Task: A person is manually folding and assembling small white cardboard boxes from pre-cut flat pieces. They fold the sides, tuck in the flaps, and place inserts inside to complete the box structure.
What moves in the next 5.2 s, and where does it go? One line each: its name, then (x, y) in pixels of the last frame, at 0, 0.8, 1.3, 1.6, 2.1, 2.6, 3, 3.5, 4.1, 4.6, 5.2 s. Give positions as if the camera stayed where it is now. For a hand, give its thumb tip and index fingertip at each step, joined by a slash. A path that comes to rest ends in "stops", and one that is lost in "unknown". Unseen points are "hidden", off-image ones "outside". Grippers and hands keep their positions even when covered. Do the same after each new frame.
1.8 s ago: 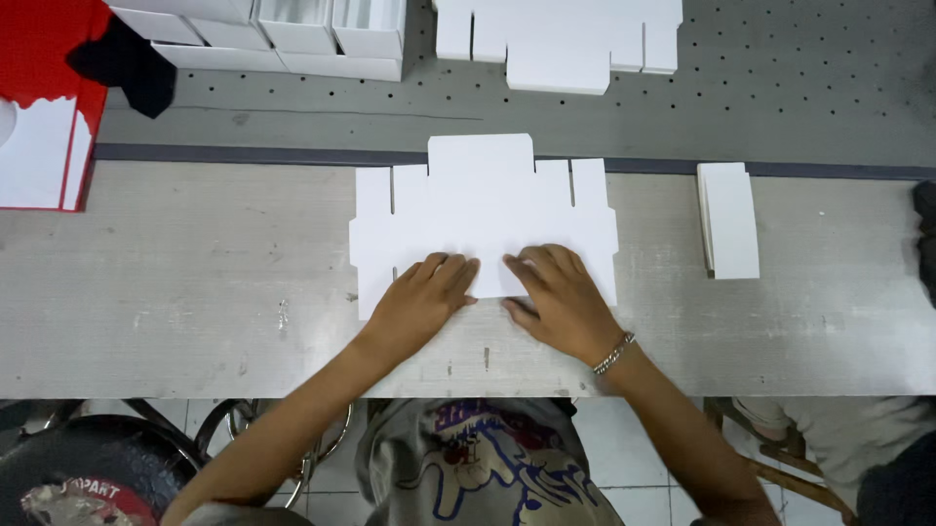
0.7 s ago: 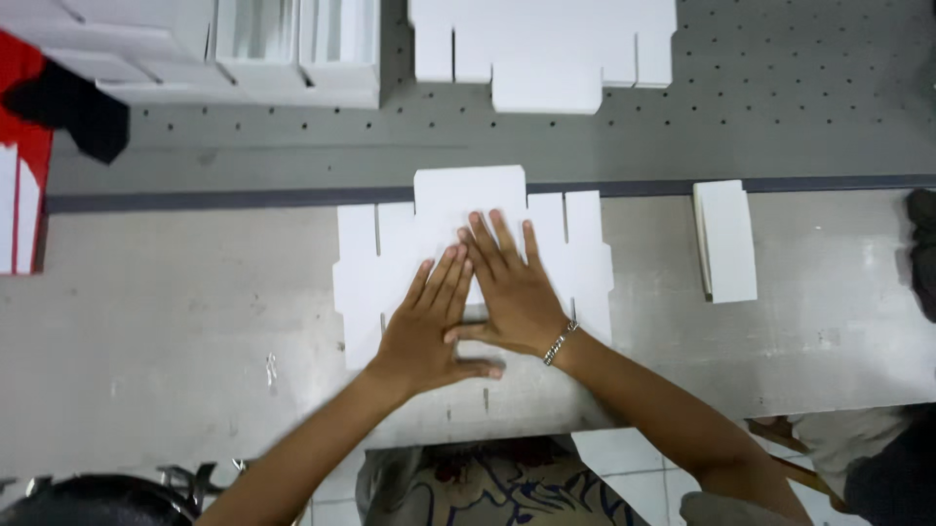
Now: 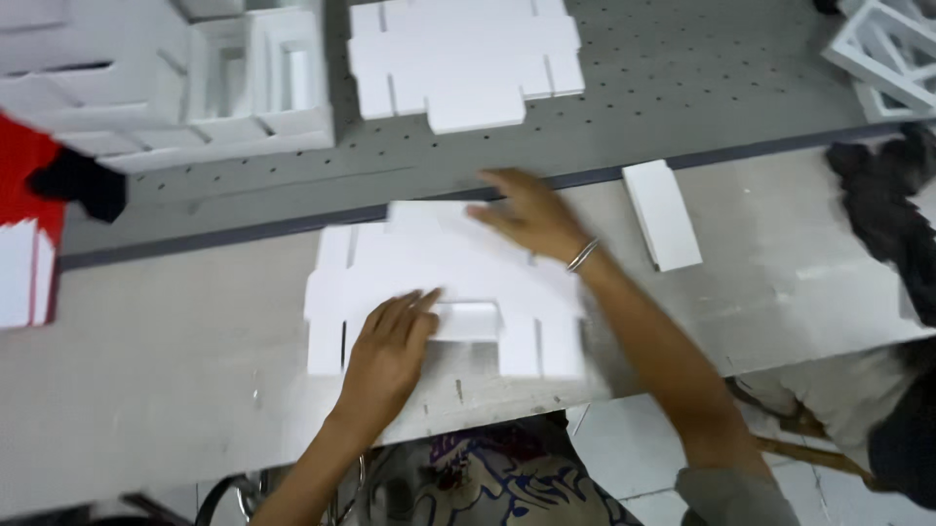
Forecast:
white cardboard box blank: (446, 285) (434, 281) (434, 292) (432, 282) (429, 279) (420, 277) (424, 283) (429, 282) (429, 277) stops
left hand: (434, 334)/(435, 327) (409, 357)/(439, 306) (409, 342)/(433, 323) (389, 336)/(404, 316) (436, 350)/(428, 294) (398, 295)/(374, 259) (404, 381)/(415, 348) (410, 334)/(422, 307) (449, 421)/(432, 316) (423, 339)/(423, 311) (409, 294)/(425, 258)
right hand: (471, 213)/(476, 174) (461, 342)/(464, 323) (506, 329)/(473, 302) (505, 316)/(475, 303) (455, 332)/(447, 283) (471, 276)/(493, 226) (487, 356)/(462, 340) (469, 318)/(465, 285) (459, 381)/(447, 316) (467, 333)/(460, 302) (456, 282)/(433, 250)

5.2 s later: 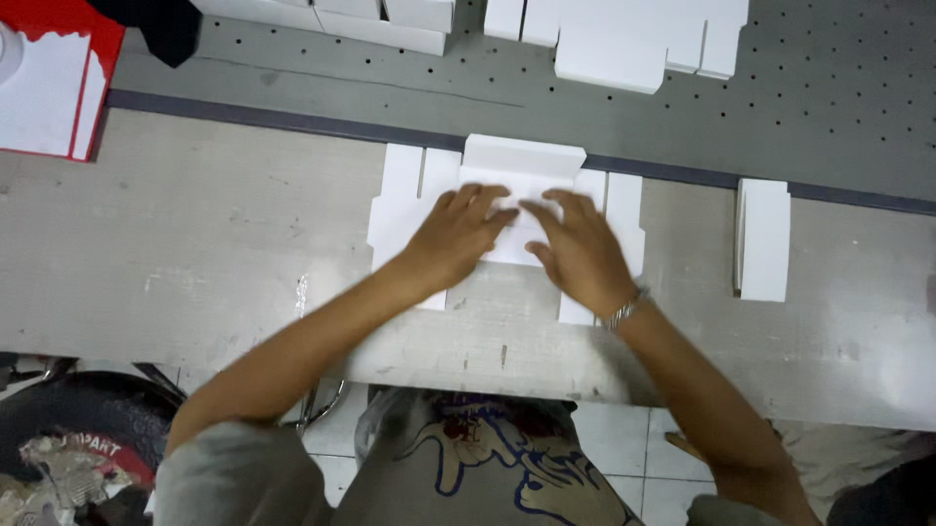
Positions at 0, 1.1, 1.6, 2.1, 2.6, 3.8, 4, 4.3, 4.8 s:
white cardboard box blank: (506, 231) (504, 250) (504, 212) (509, 211) (510, 207) (488, 217) stops
white rectangular foam insert: hidden hidden hidden (702, 148) (702, 148) (781, 179) (893, 70) (900, 57) (921, 65)
white rectangular foam insert: hidden hidden hidden (759, 277) (759, 277) (866, 284) (861, 158) (866, 147) (891, 147)
white rectangular foam insert: hidden hidden hidden (824, 197) (824, 197) (824, 197) (907, 193) (912, 184) outside
left hand: (485, 246)/(512, 213) (446, 316)/(473, 302) (468, 257)/(499, 237) (461, 271)/(432, 186) (486, 370)/(491, 268) (480, 355)/(491, 282) (488, 354)/(490, 279) stops
right hand: (536, 249)/(523, 208) (591, 226)/(615, 203) (515, 289)/(530, 215) (553, 249)/(592, 198) (492, 343)/(492, 277) (720, 240)/(779, 224) (766, 176)/(875, 108) (775, 160)/(894, 91) (801, 176)/(891, 105)

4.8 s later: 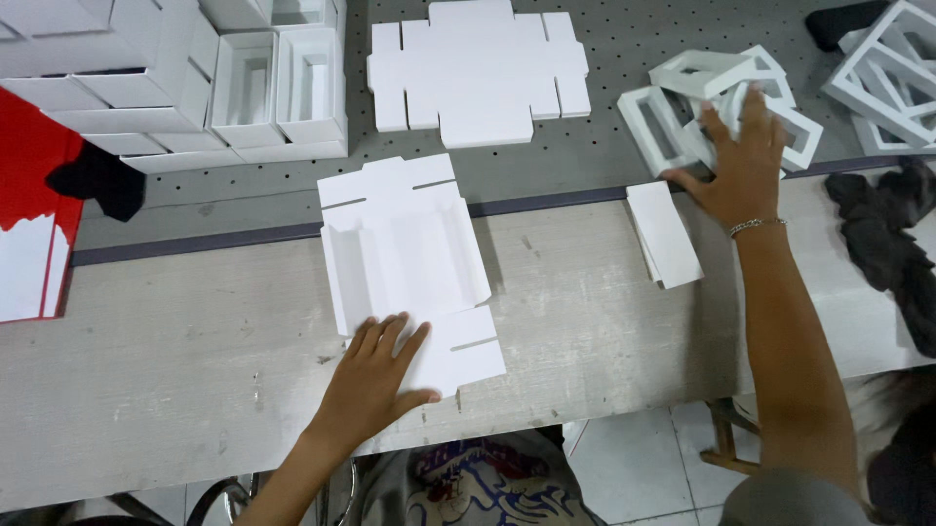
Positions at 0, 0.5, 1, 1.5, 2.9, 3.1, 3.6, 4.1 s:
white cardboard box blank: (408, 270) (410, 274) (427, 330) (422, 310) (432, 297) (432, 298) (433, 284) (434, 281)
white rectangular foam insert: (782, 134) (746, 124) stops
left hand: (442, 396)/(425, 326) (403, 326)/(402, 287) (411, 471)/(420, 402) (392, 343)/(372, 302) (422, 428)/(420, 398) (414, 408)/(417, 398) (427, 392)/(432, 366) (427, 370)/(425, 352)
right hand: (664, 175)/(706, 104) (500, 313)/(496, 245) (481, 450)/(448, 390) (478, 326)/(488, 289) (489, 406)/(464, 377) (483, 397)/(472, 387) (461, 369)/(456, 356) (455, 377)/(445, 342)

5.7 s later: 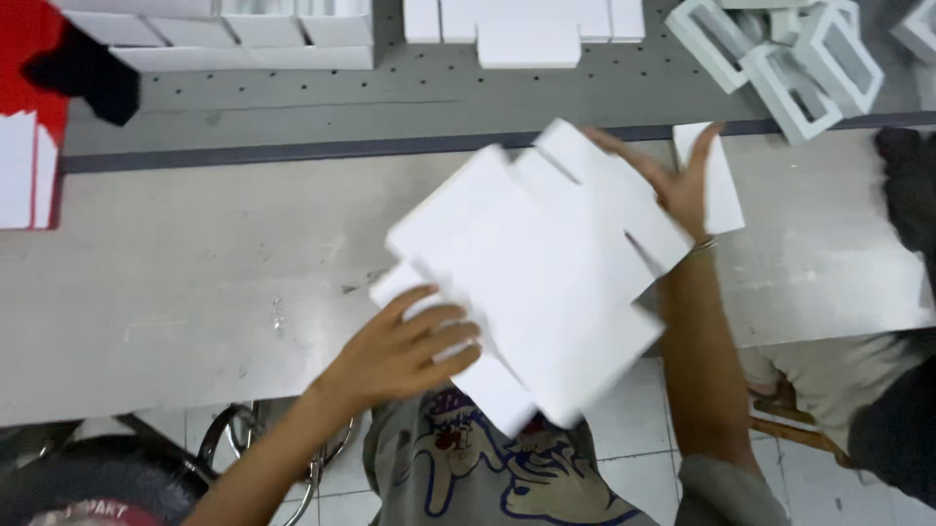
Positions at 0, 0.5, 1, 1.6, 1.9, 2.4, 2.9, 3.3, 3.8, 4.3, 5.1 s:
white cardboard box blank: (534, 278) (518, 170) (505, 217) (501, 210) (499, 210) (498, 198) (506, 192) (499, 199) (509, 196) (504, 181) (496, 187)
left hand: (468, 346)/(467, 348) (452, 295)/(452, 207) (450, 323)/(469, 284) (454, 296)/(465, 278) (455, 282)/(458, 263) (479, 274)/(493, 246) (477, 250)/(481, 178) (464, 310)/(472, 303) (467, 294)/(481, 280) (474, 249)/(480, 230) (490, 280)/(489, 251)
right hand: (710, 109)/(605, 132) (584, 219)/(596, 189) (560, 337)/(611, 255) (560, 287)/(551, 259) (544, 296)/(547, 253) (512, 275)/(508, 241) (529, 245)/(543, 189) (527, 323)/(517, 302) (526, 294)/(513, 277) (520, 255)/(515, 246) (510, 293)/(505, 247)

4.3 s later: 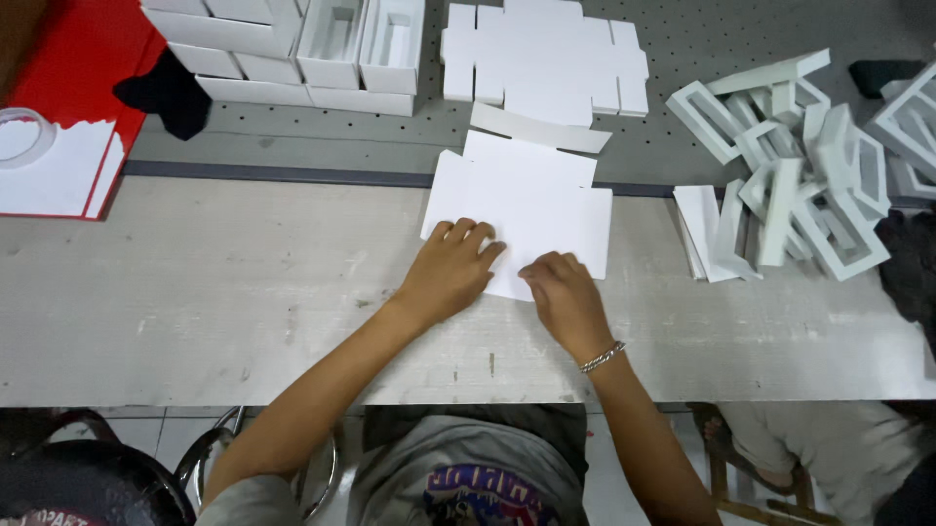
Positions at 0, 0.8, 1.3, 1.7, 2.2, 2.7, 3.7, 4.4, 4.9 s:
white cardboard box blank: (519, 212) (511, 217) (511, 214) (512, 211) (545, 217) (527, 228) (524, 224) (500, 194) (460, 158)
left hand: (486, 272)/(493, 255) (500, 301)/(500, 275) (494, 251)/(507, 233) (510, 261)/(513, 212) (478, 243)/(481, 242) (468, 296)/(462, 267) (472, 270)/(431, 197) (425, 221)/(420, 207) (436, 229)/(427, 242)
right hand: (529, 282)/(524, 274) (518, 316)/(515, 273) (520, 260)/(518, 224) (490, 297)/(510, 213) (537, 294)/(500, 273) (502, 311)/(477, 269) (476, 263)/(456, 214) (488, 278)/(485, 271) (535, 232)/(514, 232)

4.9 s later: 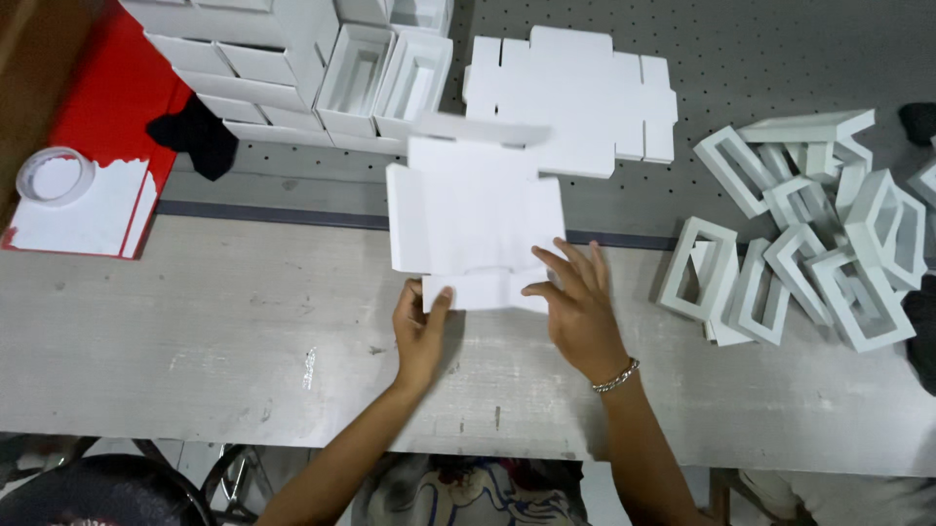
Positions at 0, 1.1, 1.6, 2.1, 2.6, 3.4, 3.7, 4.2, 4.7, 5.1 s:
white cardboard box blank: (477, 222) (468, 268) (467, 267) (468, 267) (465, 265) (466, 279) (484, 289) stops
left hand: (450, 291)/(441, 304) (502, 312)/(524, 298) (506, 316)/(515, 279) (500, 319)/(528, 297) (433, 305)/(427, 255) (396, 366)/(407, 300) (397, 329)/(416, 308) (408, 334)/(426, 320) (413, 329)/(408, 315) (422, 301)/(395, 283)
right hand: (548, 298)/(526, 298) (538, 325)/(529, 301) (535, 278)/(565, 249) (529, 315)/(530, 281) (548, 309)/(598, 262) (553, 298)/(548, 295) (571, 303)/(562, 296) (539, 361)/(534, 303) (448, 326)/(441, 314) (434, 299)/(444, 258)

